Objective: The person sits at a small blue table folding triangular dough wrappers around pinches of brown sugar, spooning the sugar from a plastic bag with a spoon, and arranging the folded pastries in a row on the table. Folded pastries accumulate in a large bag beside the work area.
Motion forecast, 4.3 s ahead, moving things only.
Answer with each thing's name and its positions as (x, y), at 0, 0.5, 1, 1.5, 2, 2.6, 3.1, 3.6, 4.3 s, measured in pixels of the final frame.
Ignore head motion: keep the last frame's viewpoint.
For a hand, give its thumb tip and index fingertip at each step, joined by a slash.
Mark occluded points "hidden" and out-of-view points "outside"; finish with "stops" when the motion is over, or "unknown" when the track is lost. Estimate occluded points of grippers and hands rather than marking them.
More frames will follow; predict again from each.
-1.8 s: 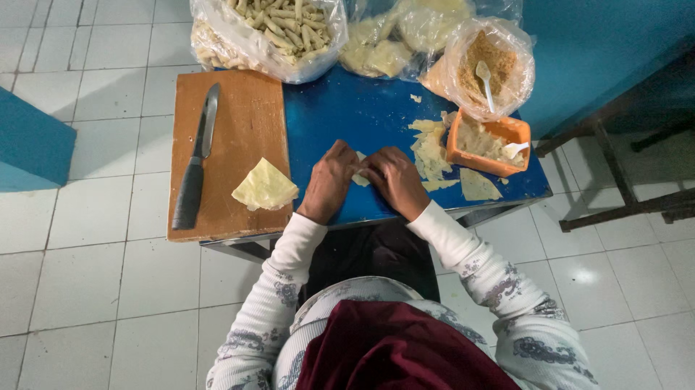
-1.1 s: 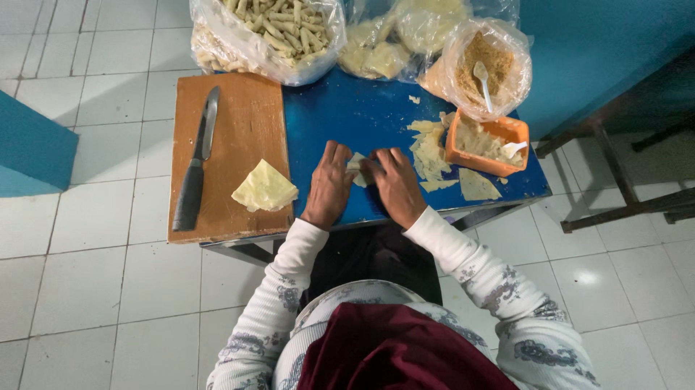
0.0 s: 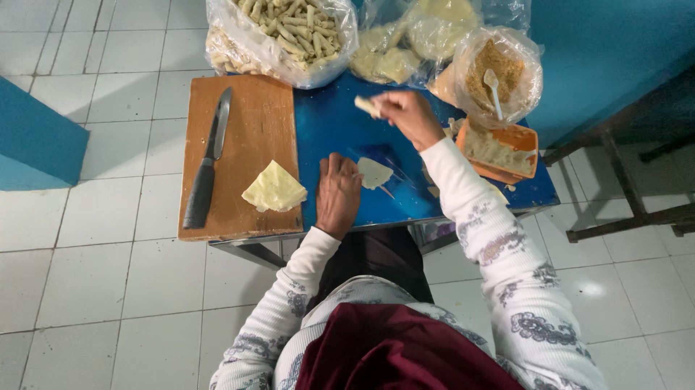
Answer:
small rolled pastry: (368, 106) (340, 125) (330, 124) hidden hidden hidden hidden hidden hidden
white plastic sugar spoon: (494, 92) (494, 92) (494, 92) (493, 93) (487, 92) (497, 94) (494, 98) (506, 97) (387, 186)
left hand: (359, 178)/(354, 173) (367, 179)/(362, 174) (365, 186)/(354, 174) (366, 186)/(354, 181) (362, 199)/(360, 189) (358, 197)/(348, 178) (356, 190)/(351, 184) (358, 194)/(352, 180) (351, 185)/(351, 180)
right hand: (375, 100)/(368, 103) (387, 62)/(372, 54) (315, 118)/(313, 112) (504, 77)/(501, 83) (491, 113)/(504, 103) (506, 108)/(510, 102) (505, 107)/(505, 104) (521, 112)/(521, 105) (411, 193)/(407, 189)

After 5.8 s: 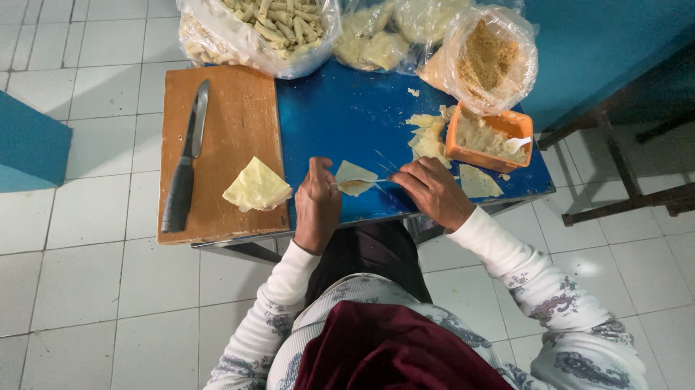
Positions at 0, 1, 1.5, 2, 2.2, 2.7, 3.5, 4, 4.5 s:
white plastic sugar spoon: (367, 182) (488, 69) stops
left hand: (327, 179)/(327, 163) (331, 179)/(326, 160) (333, 181)/(327, 159) (335, 179)/(329, 160) (339, 182)/(332, 162) (352, 197)/(344, 171) (359, 202)/(350, 175) (358, 202)/(344, 179) (350, 182)/(348, 181)
right hand: (402, 185)/(393, 177) (493, 85)/(488, 68) (362, 182)/(354, 173) (372, 178)/(380, 171) (375, 177)/(375, 171) (374, 188)/(364, 176) (367, 181)/(363, 176) (367, 182)/(365, 177) (363, 176)/(365, 171)

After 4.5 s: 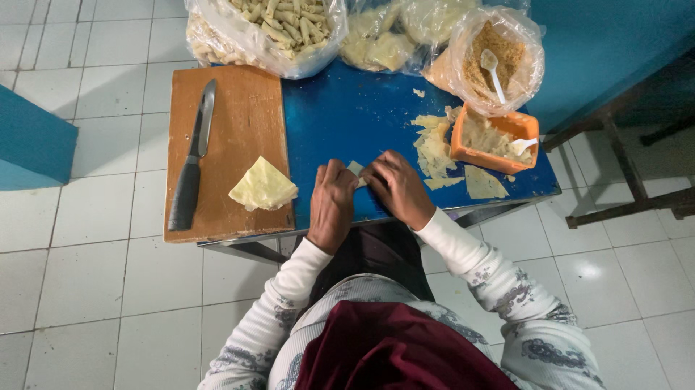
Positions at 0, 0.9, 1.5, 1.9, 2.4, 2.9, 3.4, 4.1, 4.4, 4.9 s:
dough wrapper for a filled pastry: (357, 177) (356, 173) (352, 174) (354, 173) (353, 162) (331, 139) hidden hidden hidden hidden
stack of yellow dough wrappers: (263, 186) (263, 186) (263, 186) (263, 186) (263, 186) (267, 185) (267, 183) (339, 162) stops
thin triangular dough wrapper: hidden hidden hidden hidden hidden hidden hidden hidden (353, 153) (388, 97)
left hand: (355, 182)/(352, 182) (354, 180)/(354, 178) (350, 181)/(349, 171) (351, 181)/(348, 164) (350, 164)/(349, 155) (250, 189)/(233, 169) (266, 187)/(249, 177) (338, 164)/(333, 154) (344, 167)/(337, 158) (331, 162)/(327, 162)
right hand: (367, 176)/(369, 172) (363, 182)/(364, 174) (361, 176)/(362, 171) (366, 174)/(365, 166) (372, 172)/(361, 158) (344, 145)/(339, 134) (277, 204)/(271, 184) (347, 172)/(352, 165) (359, 159)/(360, 162) (393, 93)/(393, 95)

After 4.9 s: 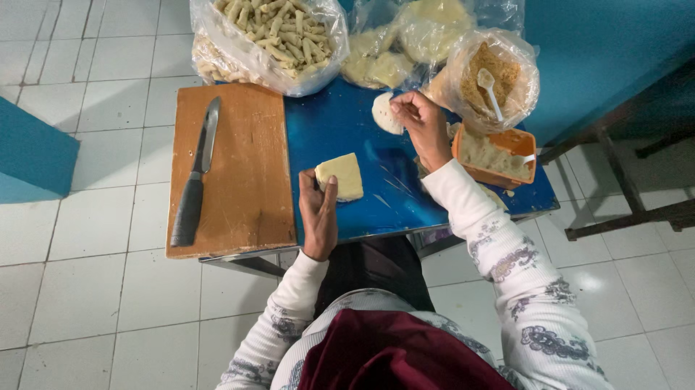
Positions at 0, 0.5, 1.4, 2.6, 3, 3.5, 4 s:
thin triangular dough wrapper: (388, 113) (367, 135) stops
thin triangular dough wrapper: hidden hidden (352, 167) (364, 158) (392, 128) (354, 166) (354, 170)
left hand: (332, 177)/(327, 176) (315, 174)/(324, 171) (338, 175)/(336, 174) (338, 176)/(334, 172) (336, 176)/(330, 174) (363, 181)/(341, 170) (352, 180)/(344, 170)
right hand: (393, 109)/(392, 111) (362, 161)/(362, 152) (356, 167)/(356, 169) (388, 152)/(381, 152) (410, 123)/(406, 122) (364, 169)/(362, 169) (360, 172)/(359, 172)

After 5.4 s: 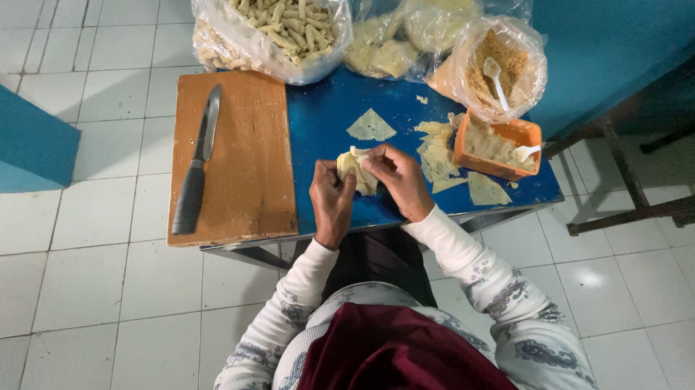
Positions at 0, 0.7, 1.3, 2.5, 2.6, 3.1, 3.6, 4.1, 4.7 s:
stack of yellow dough wrappers: (355, 173) (344, 164) (346, 164) (355, 172) (354, 173) (338, 165) (342, 163) (346, 169) (336, 162)
thin triangular dough wrapper: (359, 163) (372, 130) (372, 133) (372, 133) (372, 133) hidden hidden hidden hidden
thin triangular dough wrapper: hidden hidden hidden (355, 160) (366, 161) (370, 140) (372, 134) (372, 134) hidden
left hand: (351, 169)/(341, 171) (330, 166)/(326, 165) (321, 164)/(329, 163) (347, 169)/(341, 167) (349, 170)/(339, 167) (326, 171)/(321, 167) (321, 168)/(323, 163) (321, 166)/(329, 165) (314, 167)/(318, 166)
right hand: (366, 163)/(367, 162) (376, 136)/(370, 131) (361, 164)/(361, 149) (365, 160)/(365, 159) (371, 155)/(370, 157) (377, 138)/(378, 134) (375, 151)/(371, 143) (368, 146)/(367, 148) (385, 159)/(382, 153)

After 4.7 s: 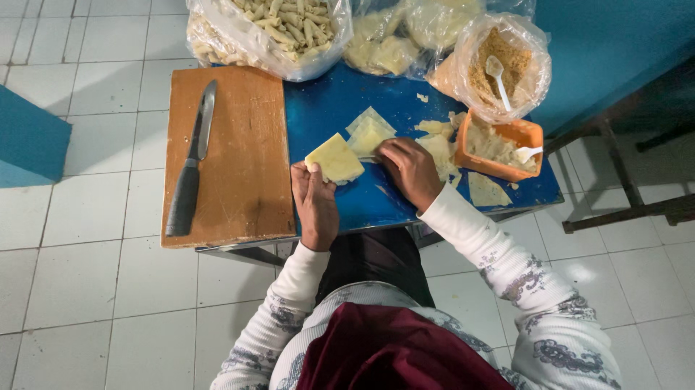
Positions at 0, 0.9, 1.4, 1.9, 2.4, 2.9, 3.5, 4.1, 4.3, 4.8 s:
stack of yellow dough wrappers: (335, 160) (346, 163) (345, 164) (349, 165) (348, 168) (330, 162) (340, 156) (347, 167) (344, 167) (329, 159)
thin triangular dough wrapper: hidden hidden hidden (352, 159) (380, 150) (370, 144) (372, 135) (372, 135) hidden hidden
thin triangular dough wrapper: hidden hidden hidden hidden hidden hidden hidden (355, 154) (365, 147) (370, 145)
left hand: (311, 165)/(316, 164) (342, 168)/(335, 159) (339, 166)/(335, 157) (351, 172)/(339, 157) (340, 171)/(331, 160) (319, 169)/(313, 158) (326, 169)/(319, 158) (337, 169)/(330, 161) (333, 168)/(327, 161) (316, 167)/(309, 159)
right hand: (383, 158)/(381, 152) (352, 167)/(356, 163) (353, 173)/(357, 164) (363, 168)/(363, 168) (397, 136)/(392, 137) (387, 147)/(385, 143) (383, 168)/(378, 157) (361, 156)/(360, 158) (373, 148)/(370, 150) (381, 165)/(380, 161)

